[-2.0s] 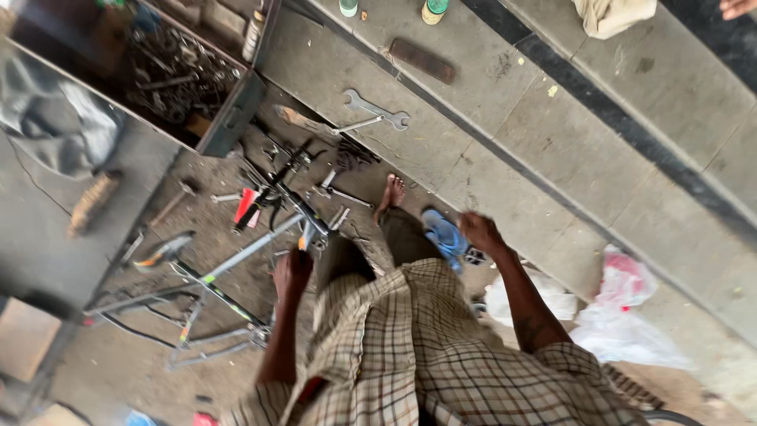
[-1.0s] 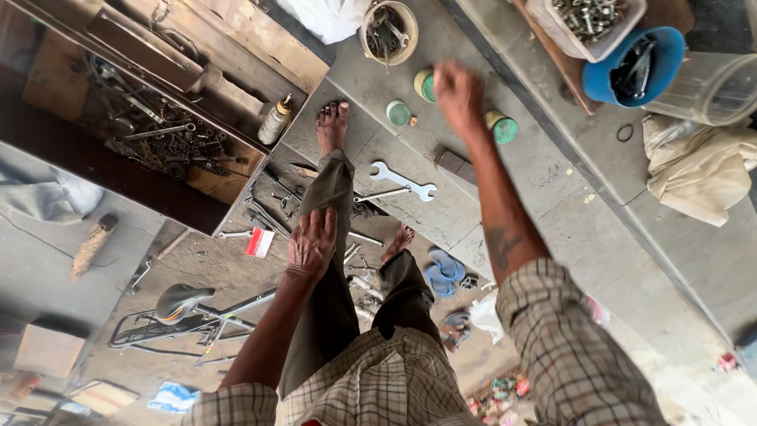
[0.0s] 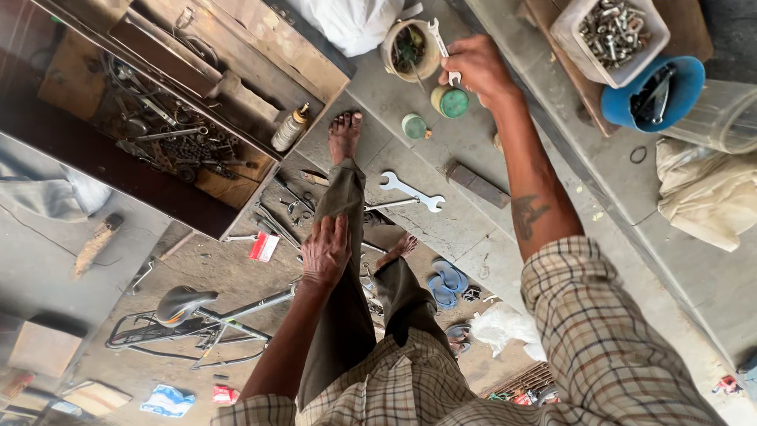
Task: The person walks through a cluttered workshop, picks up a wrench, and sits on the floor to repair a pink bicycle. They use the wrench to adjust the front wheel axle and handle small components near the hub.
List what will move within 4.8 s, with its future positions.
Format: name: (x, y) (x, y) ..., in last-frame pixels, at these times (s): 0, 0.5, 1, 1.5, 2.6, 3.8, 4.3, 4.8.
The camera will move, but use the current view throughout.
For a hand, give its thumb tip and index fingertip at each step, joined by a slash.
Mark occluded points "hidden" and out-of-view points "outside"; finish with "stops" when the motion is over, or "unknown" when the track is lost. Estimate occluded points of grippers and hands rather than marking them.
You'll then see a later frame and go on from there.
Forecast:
small silver open-end wrench: (444, 51) (464, 64) (529, 68) (496, 285) (414, 321) (336, 298) (350, 371) (340, 422)
left hand: (346, 229)/(341, 215) (363, 239)/(357, 223) (372, 240)/(366, 227) (375, 307)/(367, 303) (452, 369)/(444, 368) (482, 330)/(480, 330) unknown
right hand: (447, 65)/(442, 62) (464, 88)/(457, 82) (505, 109)/(507, 104) (490, 293)/(492, 286) (415, 319)/(415, 322) (344, 297)/(338, 290) (358, 373)/(348, 366) (361, 408)/(356, 401)

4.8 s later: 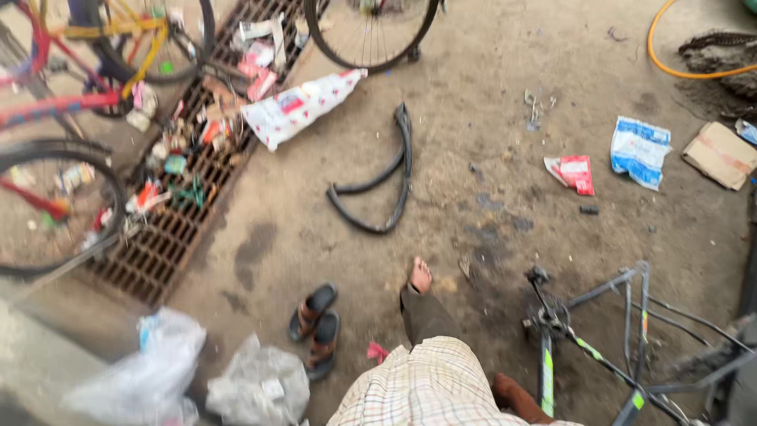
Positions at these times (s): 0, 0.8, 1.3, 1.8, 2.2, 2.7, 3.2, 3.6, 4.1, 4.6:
small silver open-end wrench: (486, 323) (459, 160) (425, 82) outside outside (371, 20) outside outside hidden hidden
pink bicycle: (370, 26) (370, 26) (370, 26) (370, 26) (382, 13) (388, 24) (386, 10) outside stops
black rubber brake pad: hidden (307, 158) outside outside hidden hidden hidden hidden hidden hidden
left hand: (312, 381)/(309, 384) (313, 157)/(312, 155) (301, 0)/outside outside outside outside (345, 19)/(341, 13) outside outside outside
right hand: (477, 382)/(484, 383) (446, 157)/(452, 169) (419, 80)/(421, 88) outside outside (372, 13)/(374, 22) outside outside outside outside

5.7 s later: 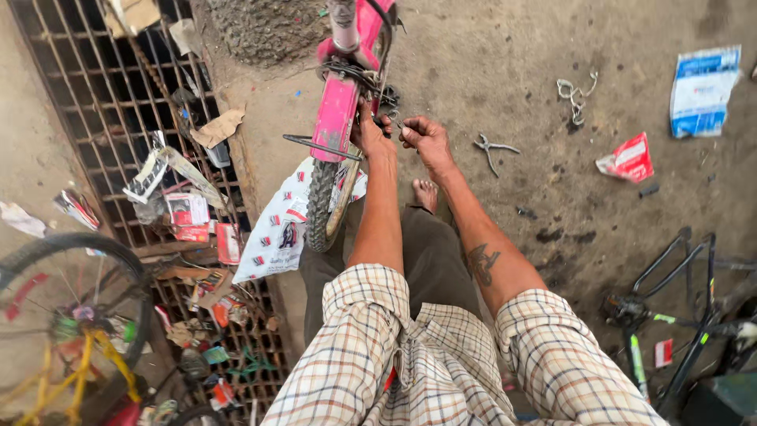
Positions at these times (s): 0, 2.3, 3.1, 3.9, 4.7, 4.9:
small silver open-end wrench: (397, 123) (384, 115) (363, 118) hidden (367, 118) (362, 120)
left hand: (358, 92)/(360, 99) (338, 74)/(341, 53) (329, 59)/(334, 36) (329, 56)/(344, 56) (324, 63)/(337, 57) (324, 67)/(333, 54)
right hand: (401, 124)/(398, 118) (377, 69)/(380, 66) (351, 65)/(356, 59) (370, 70)/(381, 80) (355, 74)/(364, 75) (353, 74)/(362, 76)

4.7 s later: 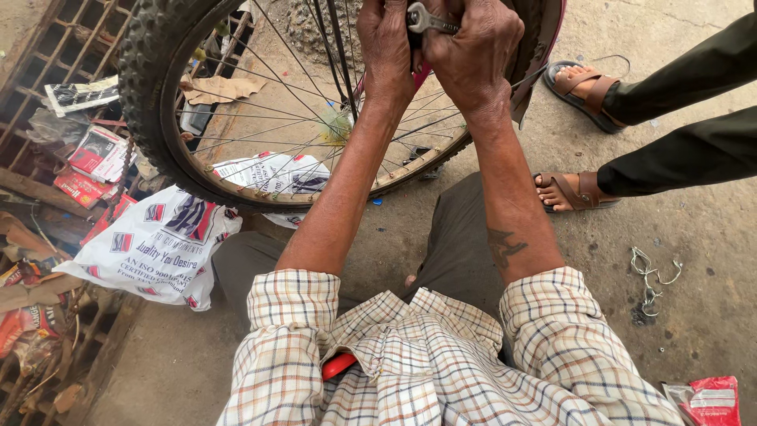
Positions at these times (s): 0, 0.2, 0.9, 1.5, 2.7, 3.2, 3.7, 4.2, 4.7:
small silver open-end wrench: (434, 21) (427, 15) (424, 15) (422, 16) hidden (442, 141) (421, 203) stops
black rubber brake pad: (415, 40) (413, 35) (412, 33) (411, 36) hidden hidden (402, 128) (407, 126) (412, 116)
worn grey brake pad: hidden hidden hidden hidden hidden (392, 234) (418, 234) stops
left hand: outside/(413, 4) outside outside/(413, 21) outside/(405, 17) outside (403, 225)/(392, 231) (415, 134)/(404, 84) (426, 135)/(408, 66) (412, 128)/(410, 111)
right hand: outside/(447, 11) outside/(444, 8) outside/(449, 35) outside/(445, 26) outside (435, 153)/(432, 146) (440, 116)/(430, 104) (436, 122)/(430, 114) (436, 124)/(433, 116)

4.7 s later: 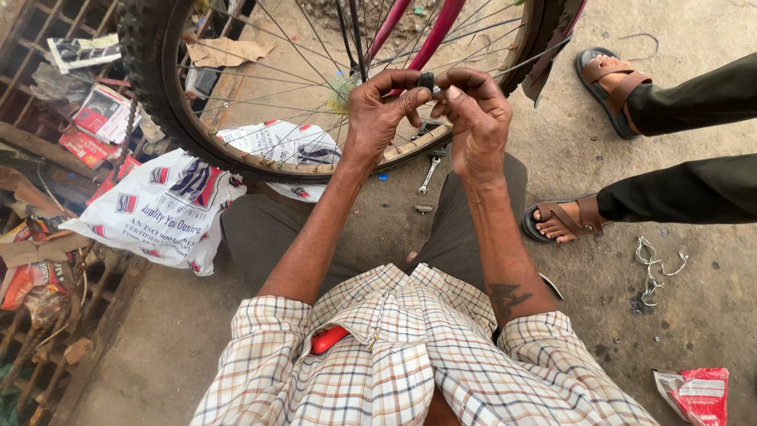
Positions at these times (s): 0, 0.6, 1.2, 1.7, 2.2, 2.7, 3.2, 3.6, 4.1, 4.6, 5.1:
black rubber brake pad: (426, 83) (428, 86) (424, 78) (424, 20) outside hidden hidden hidden hidden outside outside
small metal nut: (436, 90) (436, 86) (436, 83) (461, 118) (447, 140) (434, 159) (423, 175) hidden hidden hidden hidden
left hand: (425, 96)/(424, 79) (426, 91)/(424, 77) (425, 82)/(421, 57) (434, 35)/(420, 7) outside outside outside outside outside outside outside
right hand: (450, 93)/(448, 83) (444, 98)/(441, 89) (445, 85)/(434, 80) (456, 126)/(452, 102) (423, 182)/(419, 173) (420, 189)/(417, 183) (429, 175)/(429, 170) (474, 50)/(476, 53) outside outside outside

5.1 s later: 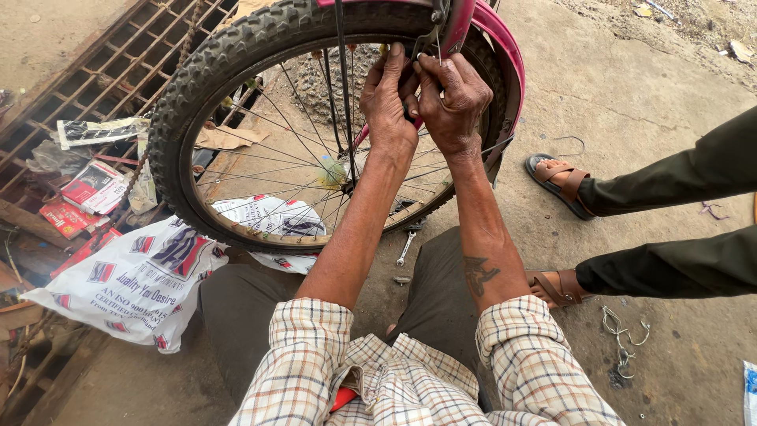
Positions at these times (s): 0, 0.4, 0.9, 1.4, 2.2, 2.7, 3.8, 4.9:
left hand: (395, 54)/(396, 54) (394, 55)/(400, 54) (397, 53)/(402, 54) (397, 55)/(403, 55) (391, 75)/(392, 81) (390, 81)/(392, 90) (391, 76)/(391, 91) (390, 64)/(398, 59)
right hand: (420, 64)/(422, 59) (424, 62)/(430, 56) (429, 58)/(430, 52) (432, 68)/(434, 63) (432, 76)/(427, 106) (425, 83)/(429, 108) (437, 195)/(434, 189) (424, 68)/(430, 62)

